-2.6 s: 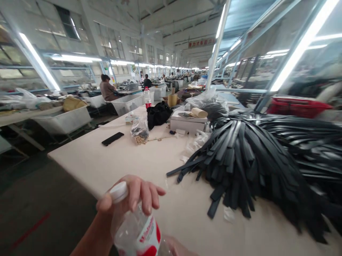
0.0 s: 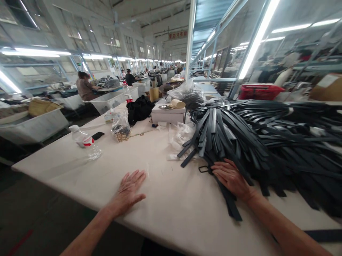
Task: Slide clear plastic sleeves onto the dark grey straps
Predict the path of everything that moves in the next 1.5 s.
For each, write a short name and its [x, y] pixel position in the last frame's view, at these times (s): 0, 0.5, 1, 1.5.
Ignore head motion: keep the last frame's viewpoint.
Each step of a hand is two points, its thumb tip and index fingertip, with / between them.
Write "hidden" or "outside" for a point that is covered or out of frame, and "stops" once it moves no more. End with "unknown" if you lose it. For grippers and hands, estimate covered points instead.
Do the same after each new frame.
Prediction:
left hand: [145, 198]/[146, 176] [143, 168]/[141, 171] [173, 144]/[177, 144] [184, 114]/[179, 121]

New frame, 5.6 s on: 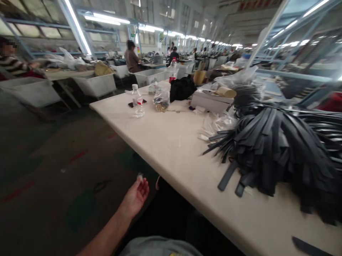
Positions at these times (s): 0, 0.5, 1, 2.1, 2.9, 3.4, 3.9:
small bunch of dark grey straps: hidden [166, 191] [156, 183] [155, 187] [153, 190] [156, 192] [161, 193]
clear plastic sleeve: [140, 178] [140, 176] [140, 178] [126, 177] [135, 178] [134, 176] [139, 178]

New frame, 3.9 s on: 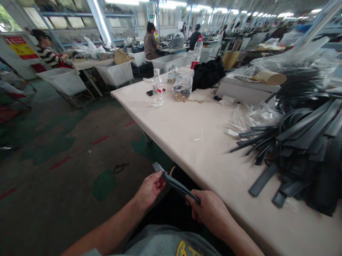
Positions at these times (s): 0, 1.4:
small bunch of dark grey straps: [182, 188] [232, 192]
clear plastic sleeve: [159, 169] [160, 182]
left hand: [162, 173]/[163, 173] [157, 158]/[159, 153]
right hand: [187, 196]/[187, 206] [218, 201]/[205, 207]

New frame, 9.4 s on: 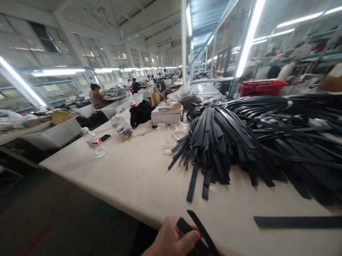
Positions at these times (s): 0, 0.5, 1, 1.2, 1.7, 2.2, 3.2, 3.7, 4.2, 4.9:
small bunch of dark grey straps: [198, 233] [221, 211] [237, 196] [237, 198] [236, 201] [233, 205] [233, 206] [234, 205] [200, 221] [156, 250]
clear plastic sleeve: [168, 151] [168, 151] [168, 146] [170, 150] [185, 198] [185, 204] [199, 211] [122, 225] [43, 240] [119, 235]
left hand: [203, 234]/[211, 247] [153, 159]/[155, 158] [169, 152]/[167, 155] [167, 152]/[166, 155] [182, 210]/[174, 212] [179, 205]/[179, 209] [197, 234]/[195, 226] unknown

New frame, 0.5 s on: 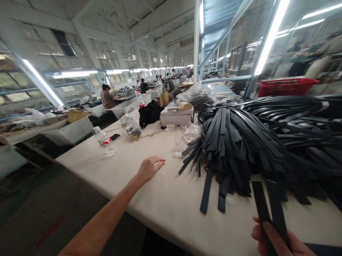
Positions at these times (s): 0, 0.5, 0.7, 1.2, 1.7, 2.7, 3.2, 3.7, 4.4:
small bunch of dark grey straps: [244, 231] [263, 213] [264, 216] [264, 220] [260, 224] [260, 226] [262, 226] [220, 239] outside
clear plastic sleeve: [177, 154] [179, 149] [181, 153] [200, 209] [200, 216] [216, 227] [133, 232] [56, 238] [129, 240]
left hand: [164, 162]/[166, 161] [180, 155]/[177, 157] [178, 155]/[177, 158] [197, 223]/[188, 224] [194, 217]/[192, 220] [217, 255]/[213, 243] unknown

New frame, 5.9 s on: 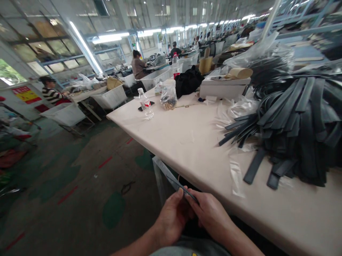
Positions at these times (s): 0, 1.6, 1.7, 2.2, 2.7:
small bunch of dark grey straps: [184, 191] [199, 206] [192, 231] [216, 232] [300, 242]
clear plastic sleeve: [160, 169] [177, 188] [184, 195] [185, 209] [165, 209]
left hand: [177, 186]/[180, 185] [177, 187]/[181, 185] [184, 193]/[188, 194] [165, 181]/[173, 182] [165, 171]/[170, 167]
right hand: [190, 199]/[193, 215] [211, 207]/[199, 193] [203, 222]/[188, 211] [222, 233]/[216, 241] [283, 234]/[262, 231]

